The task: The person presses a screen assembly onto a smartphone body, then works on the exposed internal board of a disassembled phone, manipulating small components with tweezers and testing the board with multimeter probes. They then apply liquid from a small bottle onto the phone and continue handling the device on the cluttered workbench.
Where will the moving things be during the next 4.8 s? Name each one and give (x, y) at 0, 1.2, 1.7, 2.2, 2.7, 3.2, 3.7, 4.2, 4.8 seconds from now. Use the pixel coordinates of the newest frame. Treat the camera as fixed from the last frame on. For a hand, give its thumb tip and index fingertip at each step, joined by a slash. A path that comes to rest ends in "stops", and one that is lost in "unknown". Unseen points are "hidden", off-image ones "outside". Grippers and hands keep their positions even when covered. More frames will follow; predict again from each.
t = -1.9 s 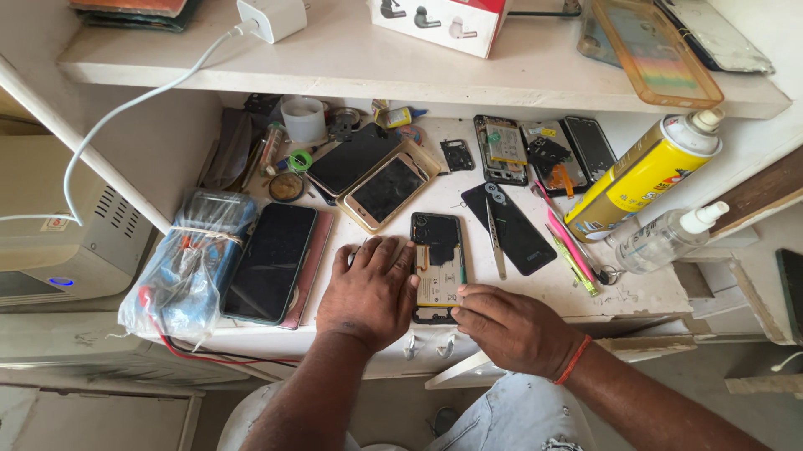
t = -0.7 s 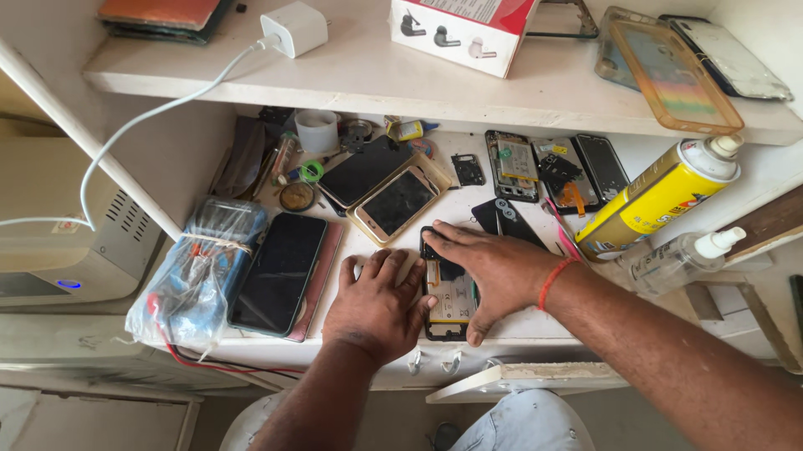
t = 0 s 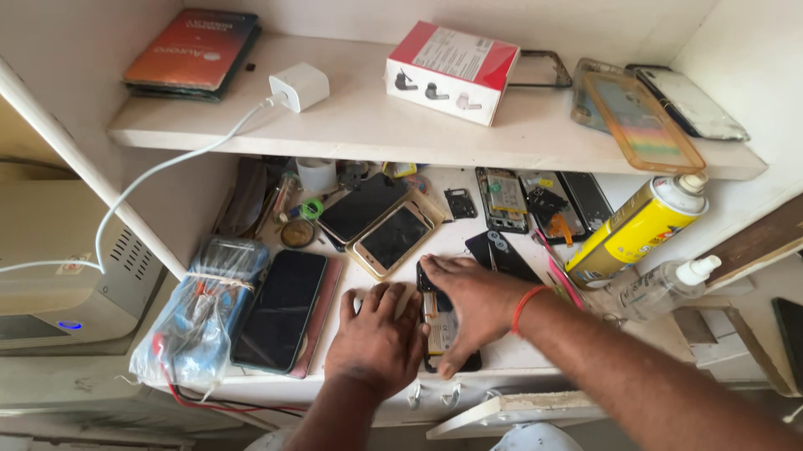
right hand: (450, 376)/(428, 255) (444, 367)/(425, 256) (444, 372)/(425, 256) (490, 372)/(453, 264) (483, 378)/(450, 264) (475, 377)/(477, 315) (468, 371)/(459, 321) (456, 374)/(468, 324) (449, 364)/(475, 312)

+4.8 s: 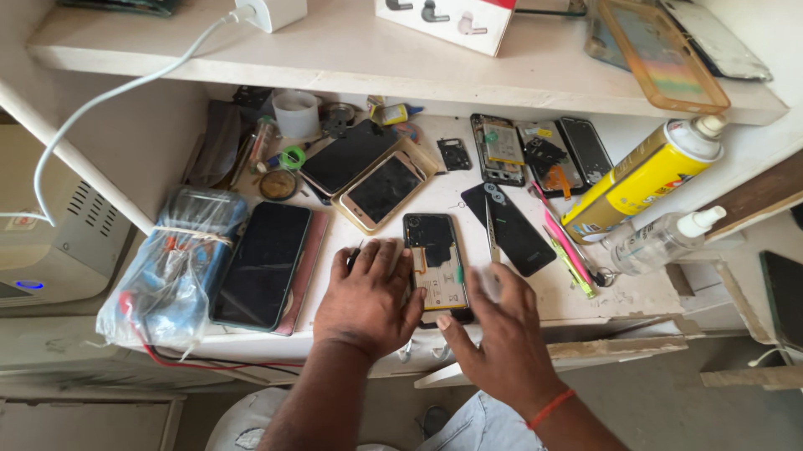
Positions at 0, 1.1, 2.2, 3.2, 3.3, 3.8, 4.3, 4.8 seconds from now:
small yellow glue tube with blue nozzle: (393, 114) (393, 114) (393, 114) (468, 124) (474, 125) (447, 261) (395, 264) (395, 255)
left hand: (419, 292)/(402, 251) (418, 292)/(403, 250) (408, 304)/(403, 258) (422, 300)/(417, 256) (420, 296)/(415, 256) (431, 298)/(388, 234) (388, 268)/(371, 261) (385, 268)/(376, 261)
right hand: (442, 321)/(469, 269) (447, 279)/(464, 226) (397, 253)/(414, 215) (460, 78)/(474, 61) (509, 94)/(507, 93) (459, 231)/(459, 225) (402, 270)/(410, 247) (400, 249)/(401, 235)

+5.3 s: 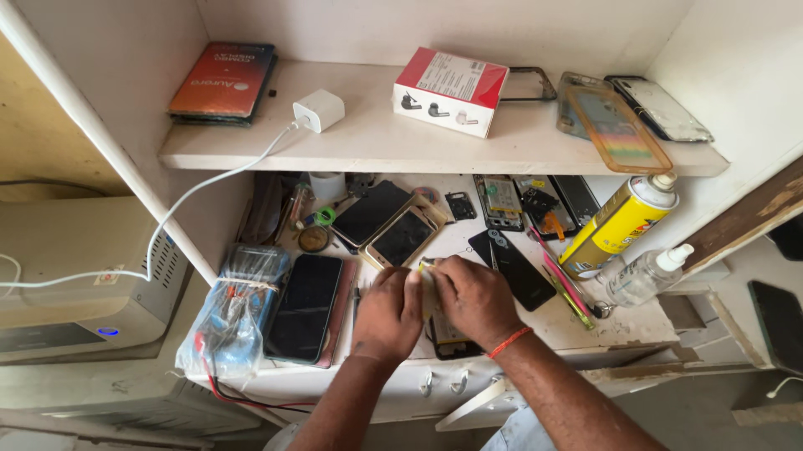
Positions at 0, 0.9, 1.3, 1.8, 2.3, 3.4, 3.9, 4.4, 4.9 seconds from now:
small yellow glue tube with blue nozzle: (427, 276) (434, 332) (445, 313) (479, 329) (477, 327) (499, 280) (452, 248) (442, 249) (443, 249)
left hand: (416, 274)/(415, 278) (432, 293)/(433, 324) (446, 300)/(440, 300) (452, 339)/(443, 330) (449, 327)/(443, 339) (428, 306)/(416, 311) (442, 318)/(425, 312) (444, 320)/(425, 321) (445, 318)/(428, 318)
right hand: (433, 272)/(441, 273) (442, 320)/(442, 318) (452, 308)/(433, 314) (500, 324)/(480, 326) (493, 322)/(474, 325) (518, 278)/(510, 277) (459, 241)/(455, 242) (449, 243)/(445, 240) (450, 241)/(447, 238)

